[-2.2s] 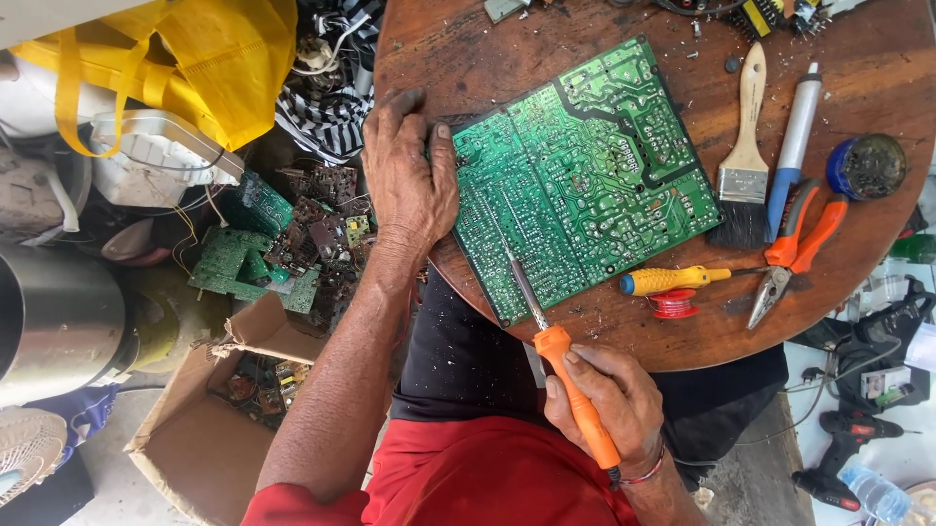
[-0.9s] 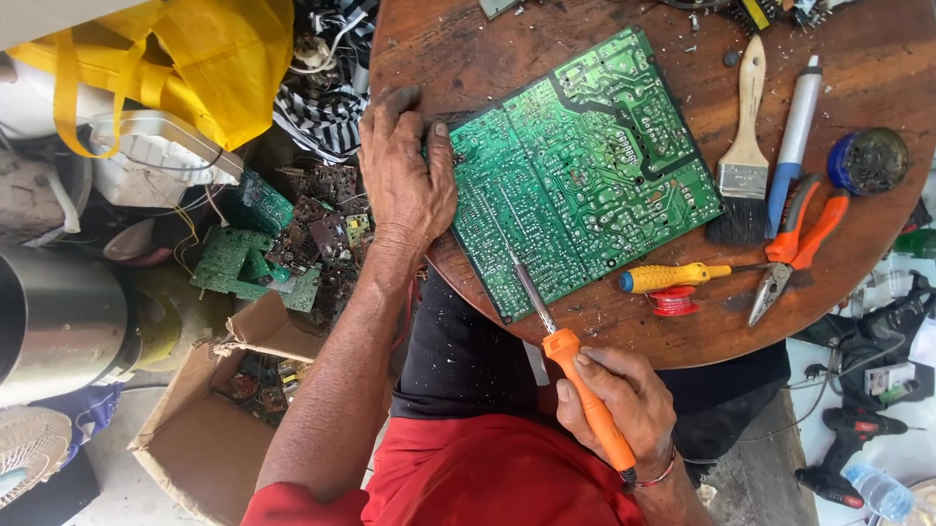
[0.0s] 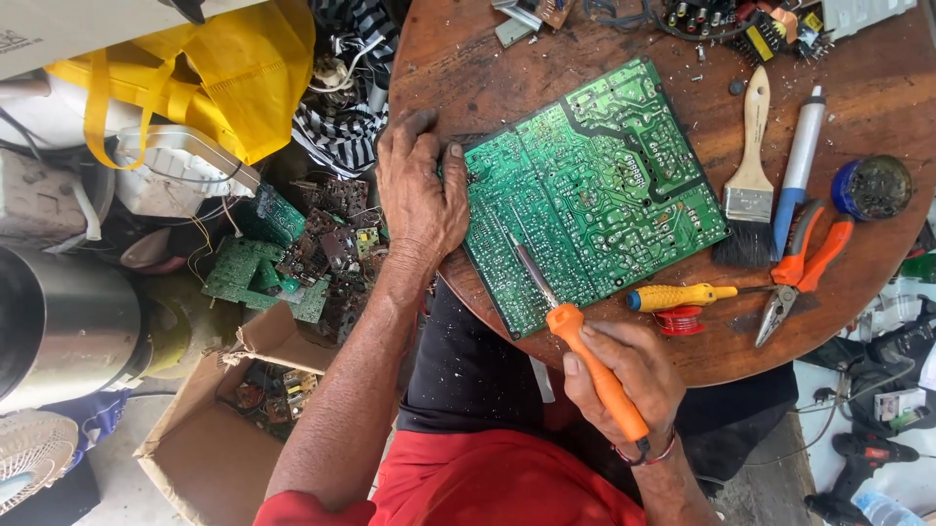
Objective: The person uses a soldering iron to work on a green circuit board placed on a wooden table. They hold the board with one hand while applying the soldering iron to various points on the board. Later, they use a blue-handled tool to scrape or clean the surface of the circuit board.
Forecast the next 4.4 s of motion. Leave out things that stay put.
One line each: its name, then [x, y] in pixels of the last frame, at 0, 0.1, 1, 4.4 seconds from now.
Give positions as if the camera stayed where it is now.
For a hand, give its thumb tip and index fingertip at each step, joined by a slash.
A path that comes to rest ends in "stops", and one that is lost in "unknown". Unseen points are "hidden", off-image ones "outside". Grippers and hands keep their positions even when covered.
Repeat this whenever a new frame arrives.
orange-handled soldering iron: [576, 340] [572, 332] [575, 326] [885, 468]
left hand: [456, 148]/[446, 146] [456, 147]/[447, 145] [457, 147]/[446, 140] [429, 250]/[413, 227]
right hand: [571, 354]/[587, 333] [567, 345]/[580, 324] [574, 344]/[587, 326] [833, 485]/[817, 463]

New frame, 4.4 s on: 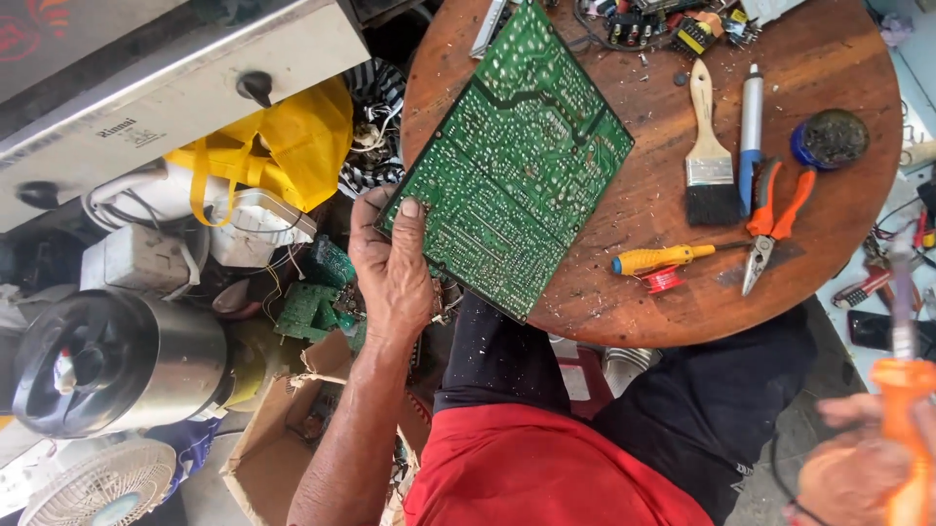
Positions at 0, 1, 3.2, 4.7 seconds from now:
green circuit board: [512, 164] [515, 223] [560, 165] [543, 184]
orange-handled soldering iron: [907, 402] [629, 288] outside [687, 396]
left hand: [407, 204]/[400, 196] [415, 208]/[426, 212] [508, 261]/[468, 202] [477, 287]/[458, 262]
right hand: [856, 426]/[840, 410] [590, 318]/[617, 307] outside [672, 435]/[695, 405]

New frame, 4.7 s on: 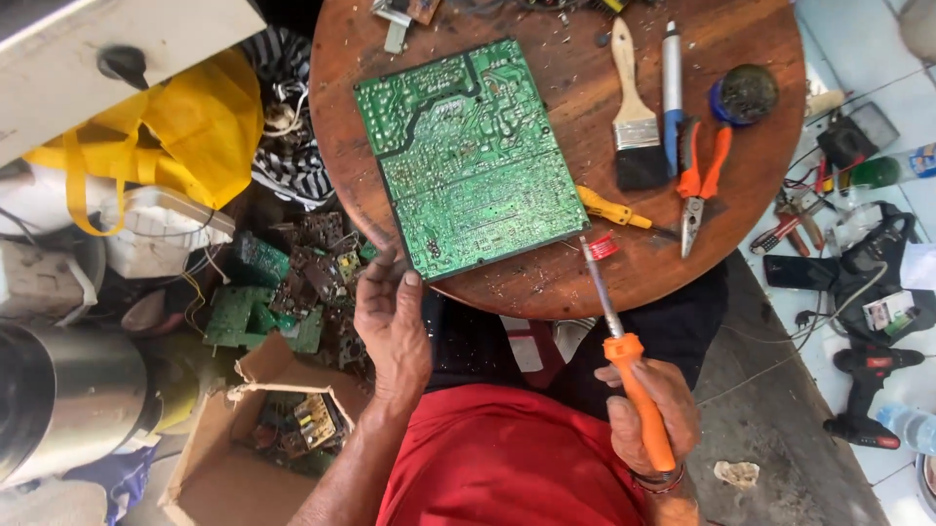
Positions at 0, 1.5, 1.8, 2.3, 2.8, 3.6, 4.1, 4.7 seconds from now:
green circuit board: [471, 161] [452, 178] stops
orange-handled soldering iron: [627, 362] [568, 336] stops
left hand: [412, 277]/[390, 252] [430, 288]/[411, 274] stops
right hand: [617, 401]/[635, 370] [561, 358]/[576, 335] stops

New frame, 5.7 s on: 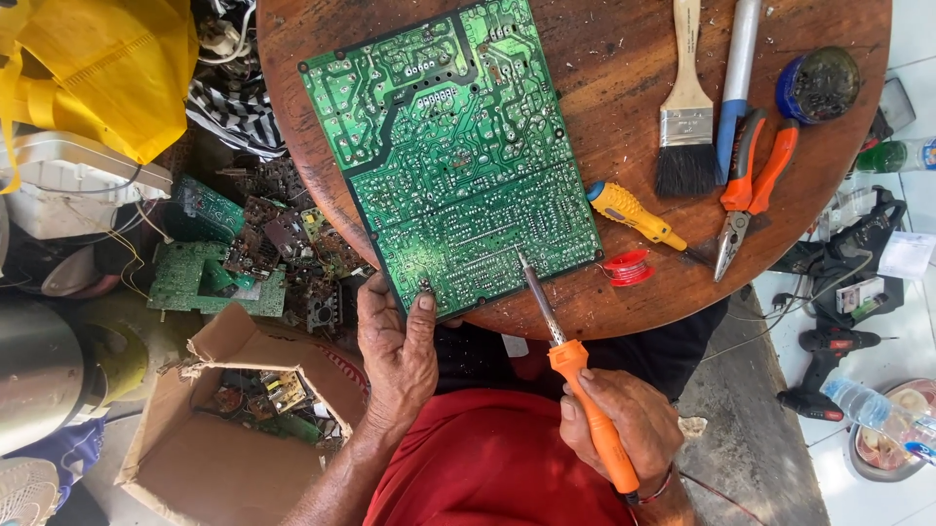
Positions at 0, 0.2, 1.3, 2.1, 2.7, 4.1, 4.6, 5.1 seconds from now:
orange-handled soldering iron: [576, 374] [577, 376] [575, 375] [574, 375] [575, 376] [574, 375] [577, 377] [572, 355]
left hand: [421, 299]/[401, 278] [422, 300]/[402, 279] [423, 298]/[402, 276] [420, 298]/[404, 280] [422, 297]/[402, 276] [421, 298]/[403, 277] [422, 296]/[401, 276] [422, 287]/[399, 258]

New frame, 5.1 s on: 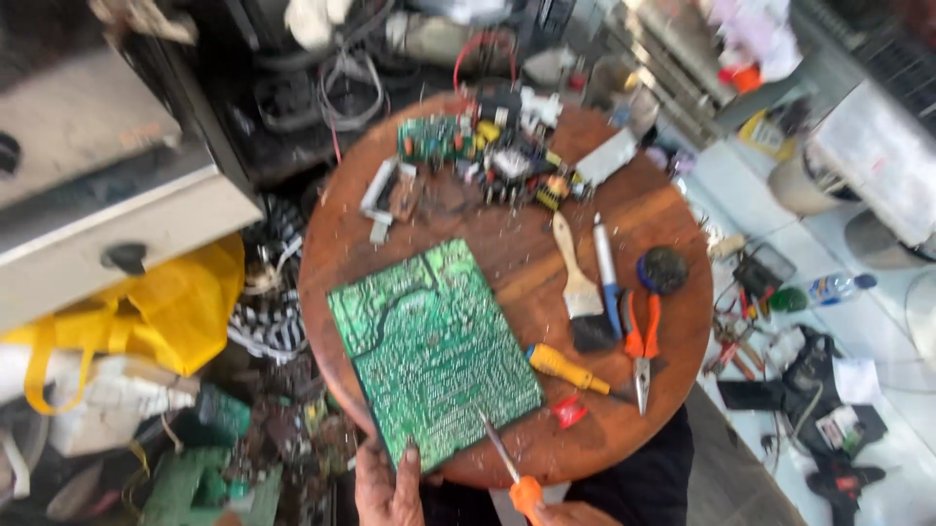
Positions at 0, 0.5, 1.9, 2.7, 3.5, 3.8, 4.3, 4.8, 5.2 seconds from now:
orange-handled soldering iron: [534, 496] [531, 482] [570, 496] [573, 496] [582, 491] [584, 491] [574, 495] [576, 500] [574, 504]
left hand: [408, 452]/[389, 429] [423, 463]/[412, 437] [445, 482]/[417, 469] [437, 479]/[413, 465] [436, 478]/[409, 466] [436, 478]/[409, 463] [405, 455]/[372, 438] [599, 291]/[624, 278] [600, 285]/[595, 275]

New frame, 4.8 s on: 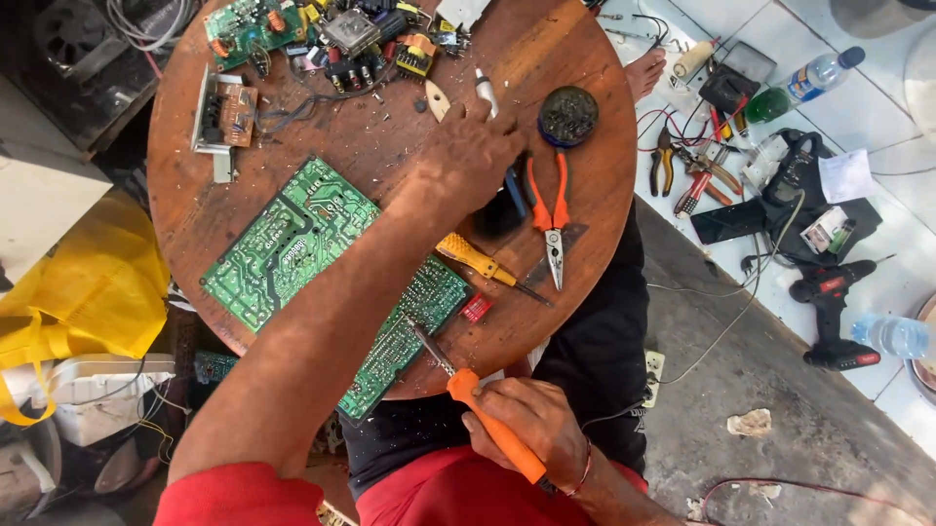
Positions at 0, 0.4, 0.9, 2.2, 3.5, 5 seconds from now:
blue and silver desoldering pump: [500, 146] [479, 160] [172, 341] [278, 275] [298, 268] [195, 349]
left hand: [495, 163]/[524, 138] [471, 158]/[465, 147] [212, 338]/[208, 317] [287, 285]/[309, 260] [308, 275]/[328, 256] [141, 376]/[260, 345]
right hand: [462, 415]/[474, 400] [464, 422]/[470, 398] [463, 422]/[474, 405] [477, 417]/[485, 397] [477, 409]/[486, 391] [484, 413]/[494, 395]

